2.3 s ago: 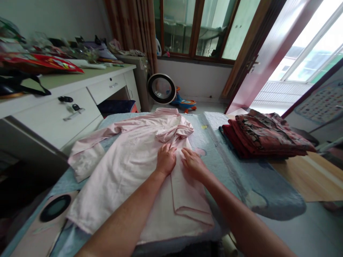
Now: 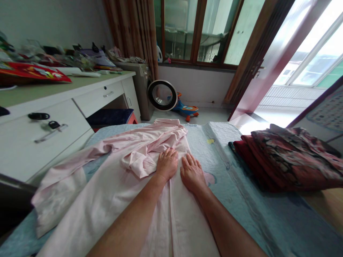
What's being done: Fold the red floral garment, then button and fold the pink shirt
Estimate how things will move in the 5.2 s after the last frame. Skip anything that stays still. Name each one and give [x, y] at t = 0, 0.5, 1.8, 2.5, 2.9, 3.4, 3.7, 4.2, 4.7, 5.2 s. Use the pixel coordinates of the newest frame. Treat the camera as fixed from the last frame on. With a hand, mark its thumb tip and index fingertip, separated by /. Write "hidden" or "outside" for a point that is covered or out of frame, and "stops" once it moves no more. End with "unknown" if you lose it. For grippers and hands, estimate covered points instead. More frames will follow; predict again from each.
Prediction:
pink long-sleeved shirt: [136, 184] [134, 182] [137, 175] [137, 173] [138, 173] [139, 172] [137, 174] [138, 174] [136, 178] [135, 186]
left hand: [177, 159]/[179, 153] [172, 155]/[177, 151] [185, 135]/[185, 131] [185, 121]/[184, 121] [183, 124]/[185, 122] [186, 127]/[188, 126] [188, 139]/[187, 134] [189, 134]/[189, 130] [189, 142]/[189, 139] [179, 161]/[181, 156]
right hand: [182, 167]/[181, 158] [186, 151]/[184, 150] [188, 148]/[189, 145] [191, 147]/[189, 149] [191, 146]/[189, 149] [191, 147]/[190, 149] [191, 148]/[190, 150] [191, 149]/[190, 150] [194, 149]/[192, 147] [190, 148]/[190, 149]

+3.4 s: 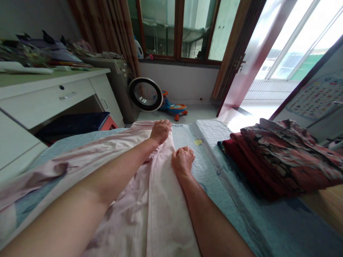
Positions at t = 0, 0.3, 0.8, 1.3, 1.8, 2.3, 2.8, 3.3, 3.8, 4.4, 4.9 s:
pink long-sleeved shirt: [107, 196] [106, 197] [108, 198] [104, 204] [99, 218] [99, 216] [97, 216] [98, 216] [97, 216] [100, 216] [102, 213]
left hand: [169, 128]/[171, 128] [173, 143]/[172, 136] [174, 136]/[174, 132] [174, 146]/[174, 142] [162, 173]/[164, 165] [158, 173]/[158, 160] [154, 177]/[160, 170] [161, 180]/[163, 179] [164, 182]/[163, 183] [167, 189]/[168, 188] [167, 192]/[169, 190]
right hand: [176, 152]/[175, 155] [176, 154]/[175, 155] [176, 154]/[175, 155] [180, 154]/[177, 151] [175, 153]/[175, 155] [173, 152]/[173, 146] [177, 154]/[177, 148] [166, 159]/[165, 151] [166, 158]/[167, 150] [165, 139]/[162, 138] [158, 137]/[162, 135]

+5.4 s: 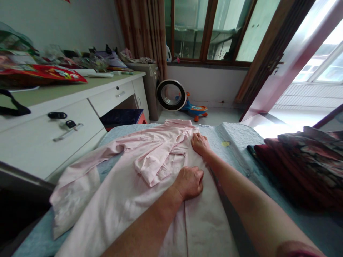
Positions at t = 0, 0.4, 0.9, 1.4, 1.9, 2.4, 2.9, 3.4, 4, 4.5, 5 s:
pink long-sleeved shirt: [148, 187] [149, 190] [147, 191] [148, 193] [147, 204] [147, 209] [147, 207] [145, 199] [147, 204] [146, 214] [145, 216]
left hand: [199, 182]/[200, 182] [203, 186]/[199, 187] [193, 168]/[197, 162] [194, 170]/[197, 166] [202, 190]/[200, 177] outside/[218, 254] [208, 244]/[211, 235] [210, 172]/[209, 163] [214, 181]/[211, 177] outside/[227, 233] outside/[233, 241]
right hand: [192, 139]/[192, 138] [196, 156]/[194, 151] [194, 163]/[195, 153] [197, 191]/[198, 173] [210, 233]/[206, 205] [222, 208]/[216, 197] [217, 185]/[215, 187] [217, 186]/[216, 179] [234, 256]/[231, 230] outside outside

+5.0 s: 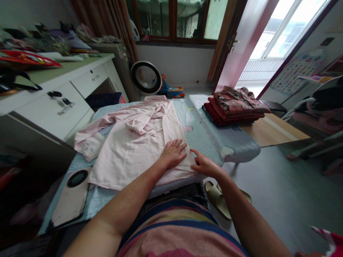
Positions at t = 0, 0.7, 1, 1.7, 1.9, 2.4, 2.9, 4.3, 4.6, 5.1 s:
left hand: [186, 155]/[187, 145] [165, 168]/[176, 164] [167, 168]/[176, 164] [172, 165]/[173, 167] [173, 167]/[175, 165] [172, 167]/[172, 168] [172, 167]/[172, 167] [174, 163]/[174, 161] [169, 138]/[171, 129] [171, 140]/[171, 134]
right hand: [194, 167]/[189, 151] [196, 169]/[192, 161] [196, 170]/[193, 164] [194, 167]/[191, 165] [195, 168]/[190, 165] [186, 149]/[185, 153] [178, 155]/[178, 145] [169, 133]/[169, 129] [170, 131]/[169, 130] [171, 132]/[173, 127]

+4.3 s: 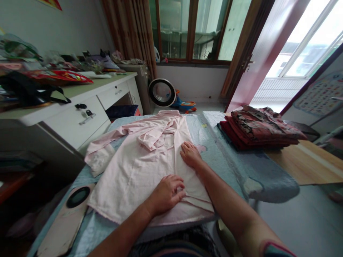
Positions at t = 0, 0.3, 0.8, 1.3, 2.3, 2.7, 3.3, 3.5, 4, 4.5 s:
left hand: [185, 194]/[186, 190] [181, 158]/[184, 148] [182, 160]/[182, 153] stops
right hand: [181, 151]/[181, 147] [182, 150]/[181, 148] [183, 150]/[185, 144] [184, 150]/[185, 149] [186, 161]/[185, 162] [185, 175]/[185, 164] [191, 186]/[187, 174] [191, 176]/[188, 173] [184, 155]/[182, 152] [184, 157]/[182, 153]

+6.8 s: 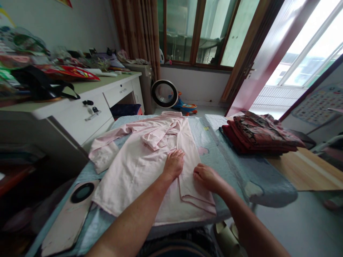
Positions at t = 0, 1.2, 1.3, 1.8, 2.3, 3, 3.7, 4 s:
right hand: [194, 173]/[195, 178] [184, 151]/[184, 146] [184, 151]/[184, 147] [185, 150]/[188, 143] stops

